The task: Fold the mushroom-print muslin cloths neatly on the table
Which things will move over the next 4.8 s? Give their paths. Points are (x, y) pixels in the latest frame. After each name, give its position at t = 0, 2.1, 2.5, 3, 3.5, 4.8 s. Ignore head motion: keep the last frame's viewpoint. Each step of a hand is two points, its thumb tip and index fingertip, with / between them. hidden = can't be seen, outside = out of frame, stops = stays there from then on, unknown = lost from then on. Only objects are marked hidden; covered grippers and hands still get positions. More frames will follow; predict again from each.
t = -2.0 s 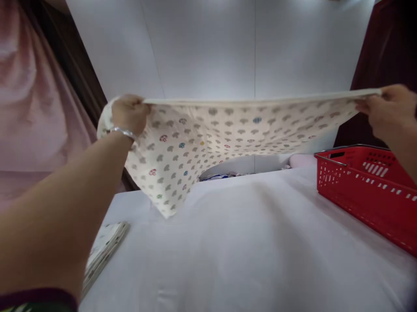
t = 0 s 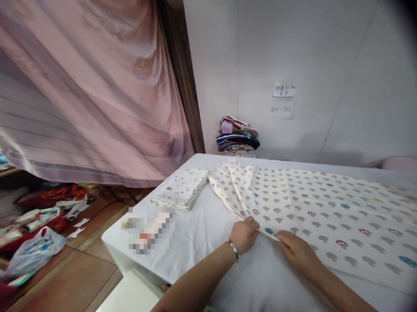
cream mushroom-print muslin cloth: (313, 212) (240, 191) (236, 189) (235, 190) (233, 190) (246, 189)
left hand: (258, 232)/(261, 231) (188, 194)/(184, 194) (185, 191)/(184, 199) (183, 190)/(184, 197) (182, 191)/(183, 197) (188, 193)/(187, 199)
right hand: (280, 240)/(275, 244) (187, 195)/(187, 190) (185, 195)/(188, 194) (184, 193)/(183, 191) (184, 195)/(180, 195) (201, 212)/(197, 213)

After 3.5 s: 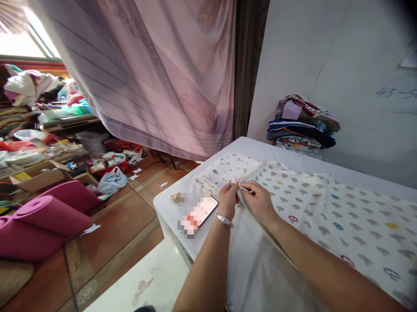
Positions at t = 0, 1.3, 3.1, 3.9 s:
cream mushroom-print muslin cloth: (338, 217) (364, 223) (298, 212) (282, 213)
left hand: (239, 183)/(239, 189) (248, 188)/(245, 194) (235, 199)/(230, 204) (217, 190)/(217, 197)
right hand: (243, 190)/(237, 187) (262, 218)/(254, 216) (269, 128)/(266, 126) (250, 156)/(250, 152)

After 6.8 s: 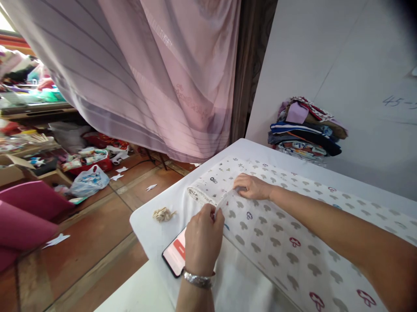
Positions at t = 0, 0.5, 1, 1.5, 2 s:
cream mushroom-print muslin cloth: (313, 247) (313, 247) (314, 249) (315, 253) (329, 225)
left hand: (217, 212)/(217, 222) (214, 211)/(217, 217) (212, 211)/(215, 217) (217, 213)/(216, 211) (215, 213)/(216, 223)
right hand: (240, 191)/(234, 192) (237, 186)/(232, 188) (225, 207)/(217, 202) (222, 199)/(219, 202) (220, 203)/(214, 199)

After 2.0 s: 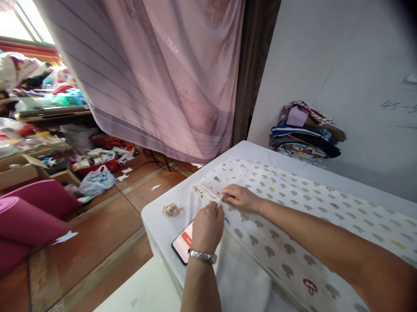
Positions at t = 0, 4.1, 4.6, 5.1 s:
cream mushroom-print muslin cloth: (323, 217) (382, 264) (332, 245) outside

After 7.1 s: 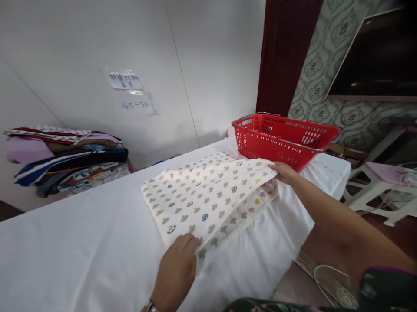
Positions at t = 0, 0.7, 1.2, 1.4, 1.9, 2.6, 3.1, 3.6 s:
cream mushroom-print muslin cloth: (208, 195) (209, 198) (210, 197) (210, 198) (212, 199) (213, 203) (185, 239) (149, 176)
left hand: (185, 258)/(199, 247) (187, 276)/(198, 267) (188, 279)/(194, 272) (185, 281)/(189, 275) (190, 277)/(191, 261) (161, 305)/(170, 272) unknown
right hand: (266, 170)/(265, 170) (270, 182)/(275, 182) (272, 184)/(277, 185) (272, 182)/(276, 182) (272, 183)/(276, 182) (273, 188)/(273, 188) (277, 187)/(273, 180) (207, 102)/(205, 100)

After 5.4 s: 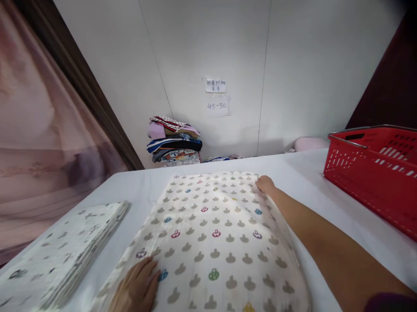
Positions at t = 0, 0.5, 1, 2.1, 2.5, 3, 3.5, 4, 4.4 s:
cream mushroom-print muslin cloth: (212, 232) (211, 231) (211, 229) (206, 232) (205, 230) (210, 230) (210, 228) (214, 233) (220, 224)
left hand: (158, 275)/(158, 263) (157, 275)/(158, 262) (161, 275)/(162, 262) (301, 251)/(278, 235) (289, 256)/(282, 244) (304, 263)/(299, 258) (277, 258)/(280, 252) (222, 202)/(225, 199) (204, 180)/(207, 177)
right hand: (256, 186)/(256, 185) (254, 178)/(255, 179) (261, 174)/(262, 175) (271, 202)/(270, 188) (270, 205)/(271, 191) (273, 206)/(270, 190) (261, 175)/(264, 170) (260, 175)/(257, 168) (245, 176)/(240, 174)

